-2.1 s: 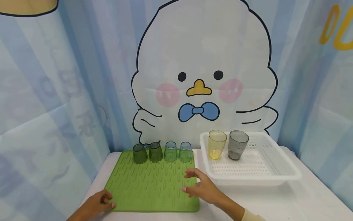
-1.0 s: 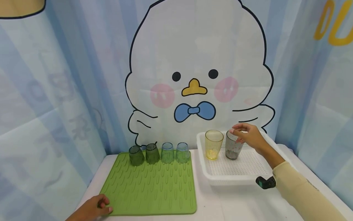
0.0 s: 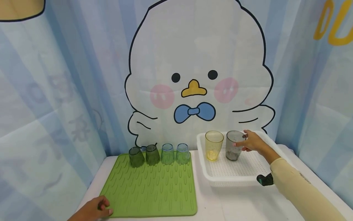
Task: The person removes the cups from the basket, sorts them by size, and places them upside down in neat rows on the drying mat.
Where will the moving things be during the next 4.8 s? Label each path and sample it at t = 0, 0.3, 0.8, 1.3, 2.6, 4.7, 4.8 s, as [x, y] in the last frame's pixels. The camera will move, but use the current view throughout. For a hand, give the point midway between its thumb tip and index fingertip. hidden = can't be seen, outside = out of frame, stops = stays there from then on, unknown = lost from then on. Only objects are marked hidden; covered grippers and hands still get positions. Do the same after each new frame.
large gray transparent cup: [234, 146] [235, 146] [237, 150] [242, 152] [198, 202] [179, 213] [178, 213]
left hand: [114, 207] [114, 207] [114, 207] [117, 204] [168, 200] [178, 204] [176, 203]
right hand: [238, 137] [238, 139] [239, 142] [242, 142] [205, 191] [180, 219] [183, 219]

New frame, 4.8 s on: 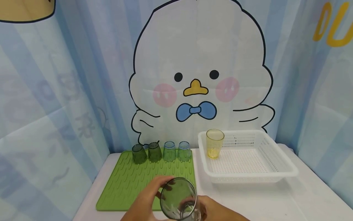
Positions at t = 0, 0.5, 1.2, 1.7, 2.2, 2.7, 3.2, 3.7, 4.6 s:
large gray transparent cup: [181, 201] [185, 198] [183, 194] [179, 191] [172, 188] [171, 181] [170, 175] [159, 172] [135, 170]
left hand: [178, 194] [171, 191] [169, 191] [168, 194] [160, 189] [139, 192] [120, 194] [113, 200] [112, 201]
right hand: [184, 211] [197, 201] [199, 184] [189, 178] [178, 174] [174, 169] [171, 161] [158, 159] [135, 158]

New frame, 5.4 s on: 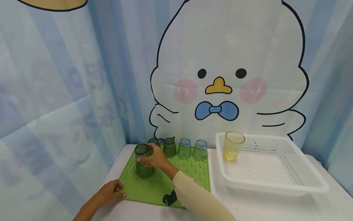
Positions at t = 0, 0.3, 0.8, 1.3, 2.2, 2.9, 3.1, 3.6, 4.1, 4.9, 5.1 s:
large yellow transparent cup: [233, 147] [233, 147] [233, 147] [233, 147] [233, 147] [233, 147] [233, 147] [233, 148] [236, 151] [242, 151] [242, 151]
right hand: [144, 150] [144, 150] [143, 151] [150, 149] [203, 131] [236, 130] [235, 134] [236, 138] [239, 143] [243, 142] [243, 142]

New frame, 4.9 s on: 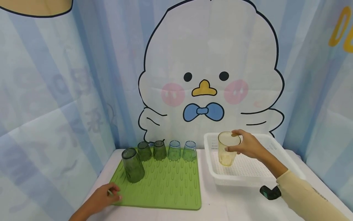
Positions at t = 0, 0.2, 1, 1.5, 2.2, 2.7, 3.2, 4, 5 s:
large yellow transparent cup: [228, 149] [227, 149] [204, 176] [192, 190] [185, 195] [185, 197] [184, 196] [185, 192] [186, 192]
left hand: [123, 192] [130, 190] [170, 185] [186, 185] [185, 188] [185, 189] [183, 189] [172, 186] [171, 194]
right hand: [228, 140] [228, 141] [206, 170] [194, 185] [191, 189] [187, 201] [181, 206] [198, 196] [201, 180]

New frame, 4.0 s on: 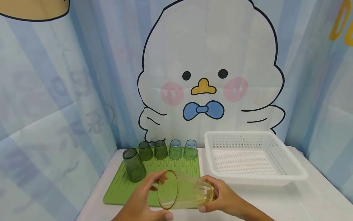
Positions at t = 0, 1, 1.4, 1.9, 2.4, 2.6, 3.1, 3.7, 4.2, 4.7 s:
large yellow transparent cup: [185, 191] [186, 191] [184, 189] [182, 188] [184, 185] [183, 183] [181, 178] [171, 168] [165, 163] [162, 159]
left hand: [171, 184] [172, 192] [173, 193] [170, 193] [155, 197] [145, 195] [128, 193] [124, 194] stops
right hand: [198, 194] [201, 179] [197, 177] [191, 174] [189, 172] [188, 171] [182, 165] [171, 155] [163, 149] [160, 147]

